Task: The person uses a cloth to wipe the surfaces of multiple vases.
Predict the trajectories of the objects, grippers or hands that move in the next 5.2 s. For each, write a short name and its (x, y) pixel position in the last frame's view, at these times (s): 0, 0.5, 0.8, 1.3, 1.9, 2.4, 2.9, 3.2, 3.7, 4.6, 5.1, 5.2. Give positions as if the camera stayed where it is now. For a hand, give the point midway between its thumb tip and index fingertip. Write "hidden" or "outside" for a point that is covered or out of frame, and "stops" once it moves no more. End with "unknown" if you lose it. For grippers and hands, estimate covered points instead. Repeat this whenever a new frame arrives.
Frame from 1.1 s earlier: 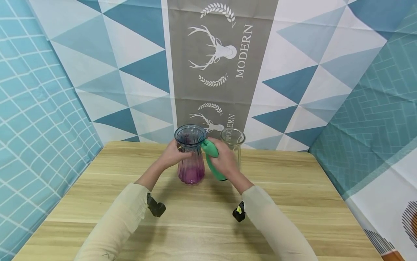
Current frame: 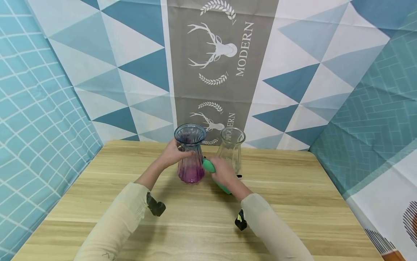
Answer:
green cloth: (216, 175) (221, 177) (218, 176) (214, 159) (212, 157) (213, 165) (216, 174) (219, 177) (219, 175) (216, 159) (210, 160) (210, 161)
right hand: (205, 167) (207, 174) (208, 169) (205, 148) (202, 145) (202, 154) (206, 166) (207, 172) (208, 165) (209, 146) (203, 148) (202, 149)

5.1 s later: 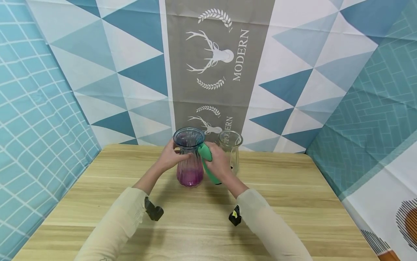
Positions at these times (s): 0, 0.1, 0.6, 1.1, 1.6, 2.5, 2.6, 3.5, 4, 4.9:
green cloth: (208, 162) (208, 163) (209, 167) (211, 170) (213, 176) (217, 178) (216, 176) (210, 159) (209, 163) (214, 177)
right hand: (201, 151) (200, 152) (201, 156) (202, 161) (203, 169) (206, 170) (205, 167) (203, 148) (201, 153) (203, 167)

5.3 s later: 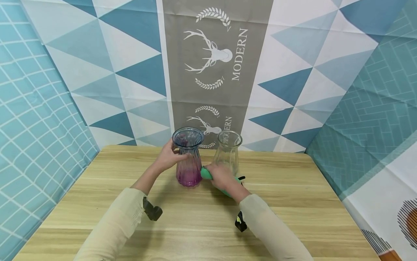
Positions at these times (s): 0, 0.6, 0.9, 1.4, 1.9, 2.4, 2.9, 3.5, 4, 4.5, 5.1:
green cloth: (218, 180) (222, 181) (222, 182) (232, 179) (240, 176) (249, 175) (253, 170) (252, 168) (251, 166) (248, 166) (244, 169)
left hand: (183, 146) (181, 146) (179, 146) (173, 149) (175, 155) (184, 162) (197, 167) (212, 159) (217, 150) (220, 145) (222, 146)
right hand: (204, 175) (206, 176) (208, 175) (218, 170) (227, 166) (236, 163) (243, 159) (244, 156) (244, 155) (241, 155) (236, 158)

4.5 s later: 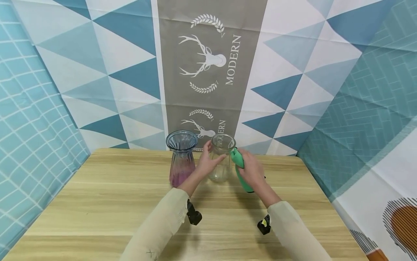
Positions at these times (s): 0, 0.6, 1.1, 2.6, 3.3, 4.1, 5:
green cloth: (242, 169) (238, 171) (241, 180) (240, 180) (244, 186) (240, 168) (242, 183)
right hand: (235, 158) (230, 161) (228, 172) (226, 175) (226, 184) (234, 158) (230, 173)

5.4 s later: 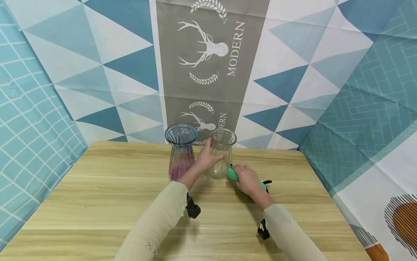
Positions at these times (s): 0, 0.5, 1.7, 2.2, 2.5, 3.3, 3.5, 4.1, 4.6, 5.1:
green cloth: (246, 180) (246, 169) (248, 175) (250, 177) (245, 168) (242, 175) (246, 178) (249, 174) (244, 161) (240, 164)
right hand: (230, 174) (237, 158) (233, 168) (235, 170) (234, 159) (229, 168) (231, 173) (238, 165) (239, 149) (232, 153)

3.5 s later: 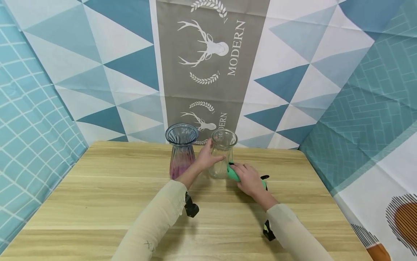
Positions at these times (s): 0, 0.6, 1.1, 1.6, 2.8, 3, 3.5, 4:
green cloth: (246, 178) (250, 174) (245, 161) (241, 164) (246, 171) (245, 166) (243, 165) (243, 171)
right hand: (231, 173) (239, 165) (240, 149) (233, 153) (236, 160) (237, 153) (234, 151) (233, 161)

